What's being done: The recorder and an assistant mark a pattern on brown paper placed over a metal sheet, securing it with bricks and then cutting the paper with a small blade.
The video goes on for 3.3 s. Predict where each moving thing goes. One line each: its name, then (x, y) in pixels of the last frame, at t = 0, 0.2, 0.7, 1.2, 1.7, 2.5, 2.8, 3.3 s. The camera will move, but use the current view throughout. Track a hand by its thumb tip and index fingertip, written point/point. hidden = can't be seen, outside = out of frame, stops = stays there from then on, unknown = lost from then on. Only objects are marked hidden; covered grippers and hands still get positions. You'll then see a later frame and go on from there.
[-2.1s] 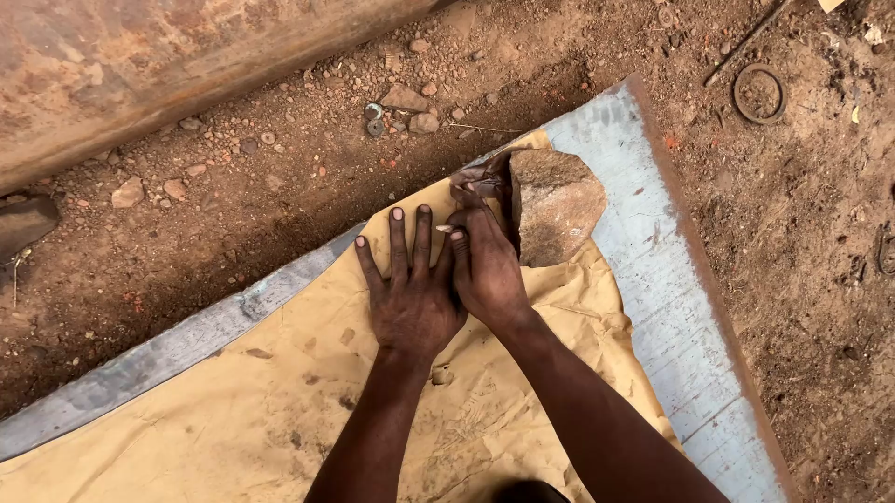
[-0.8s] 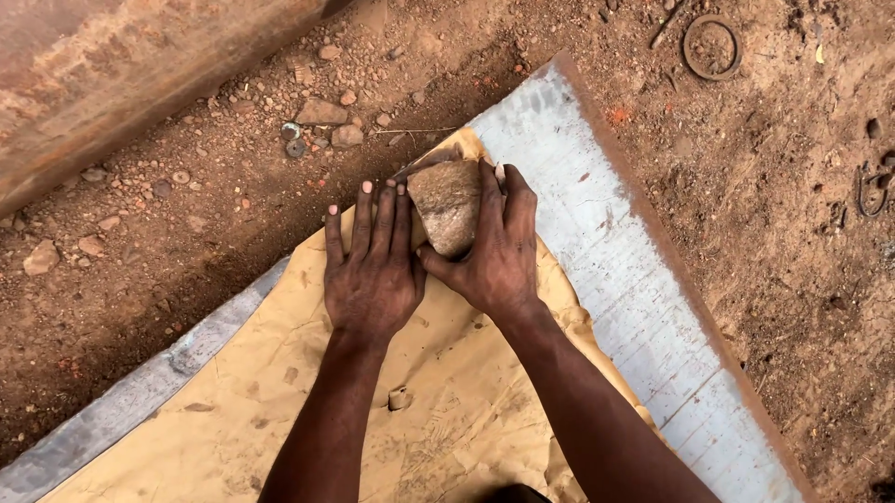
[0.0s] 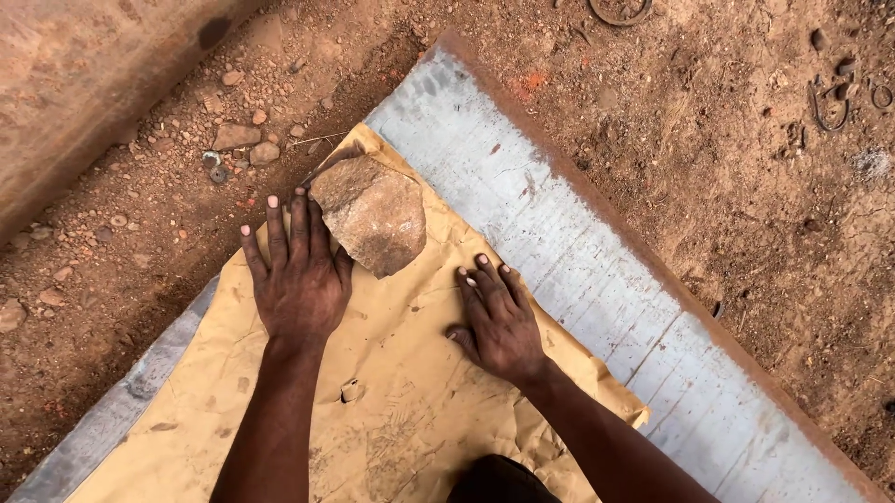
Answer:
small white chalk piece: (470, 281) (477, 281) (460, 312) (481, 288) (488, 283) (471, 286) (460, 297) (510, 351)
left hand: (345, 245)/(306, 200) (416, 353)/(373, 307) (440, 365)/(400, 318) (371, 452)/(322, 428) (382, 446)/(331, 425) (383, 470)/(327, 448) (555, 492)/(513, 463) (582, 499)/(537, 465)
right hand: (443, 330)/(462, 273) (446, 326)/(468, 270) (438, 361)/(446, 304) (457, 334)/(471, 276) (467, 336)/(481, 274) (453, 339)/(462, 280) (444, 350)/(453, 292) (501, 399)/(506, 347)

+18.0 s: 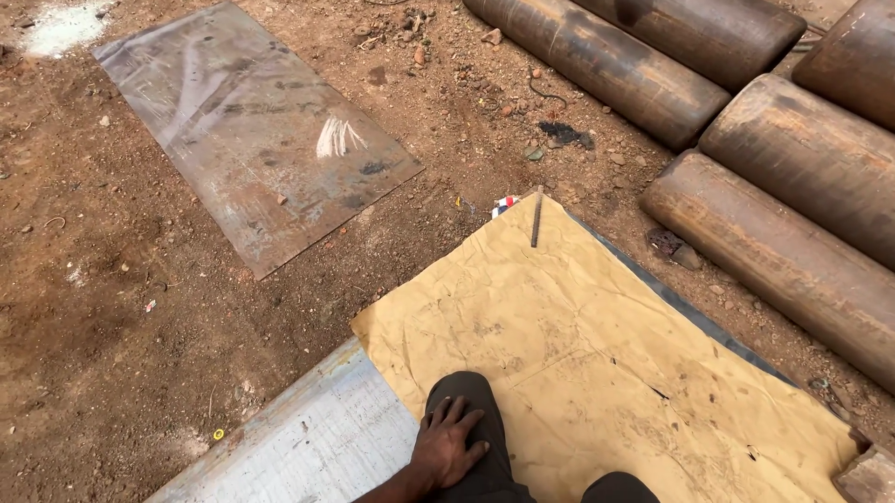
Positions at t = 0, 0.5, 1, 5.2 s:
left hand: (488, 447)/(480, 412) (494, 452)/(483, 417) (495, 465)/(489, 428) unknown

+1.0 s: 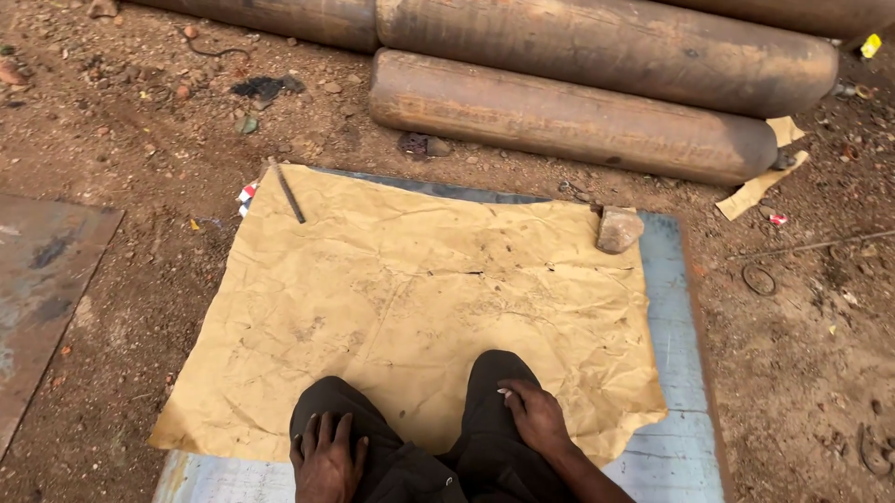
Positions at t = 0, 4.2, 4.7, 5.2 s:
smaller crumpled brown paper piece: hidden (833, 174) (870, 181) (692, 236)
right hand: (511, 393)/(505, 383) (859, 234)/(861, 267) outside unknown

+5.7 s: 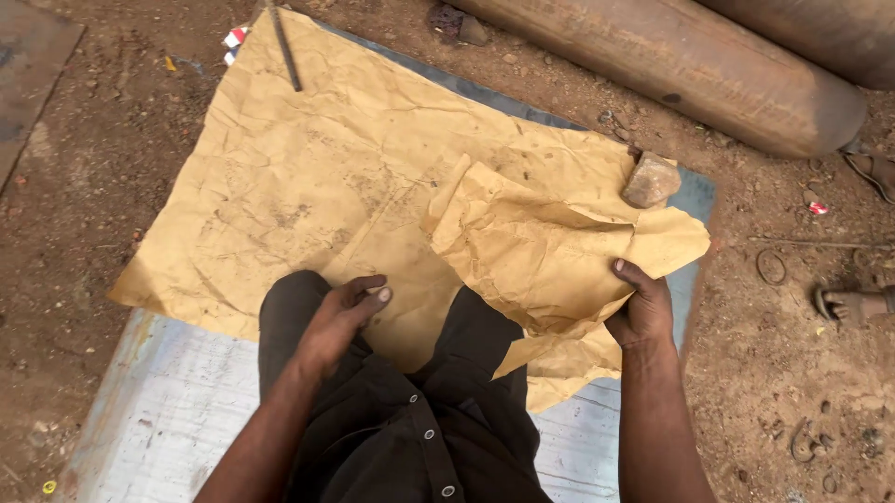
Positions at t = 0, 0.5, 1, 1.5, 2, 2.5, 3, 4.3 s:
smaller crumpled brown paper piece: (545, 254) (337, 208) (274, 202) (282, 223) (265, 253) (285, 204) (312, 201) (352, 234)
left hand: (383, 292)/(382, 285) (268, 246)/(262, 225) (260, 265)/(265, 238) (213, 291)/(252, 252) (196, 305)/(231, 262) (77, 247)/(77, 274) (101, 258)/(89, 244) (154, 261)/(149, 220)
right hand: (617, 263)/(624, 232) (528, 277)/(523, 272) (518, 278)/(541, 234) (446, 259)/(415, 257) (361, 263)/(344, 261) (386, 238)/(384, 240) (408, 233)/(413, 247) (471, 252)/(477, 254)

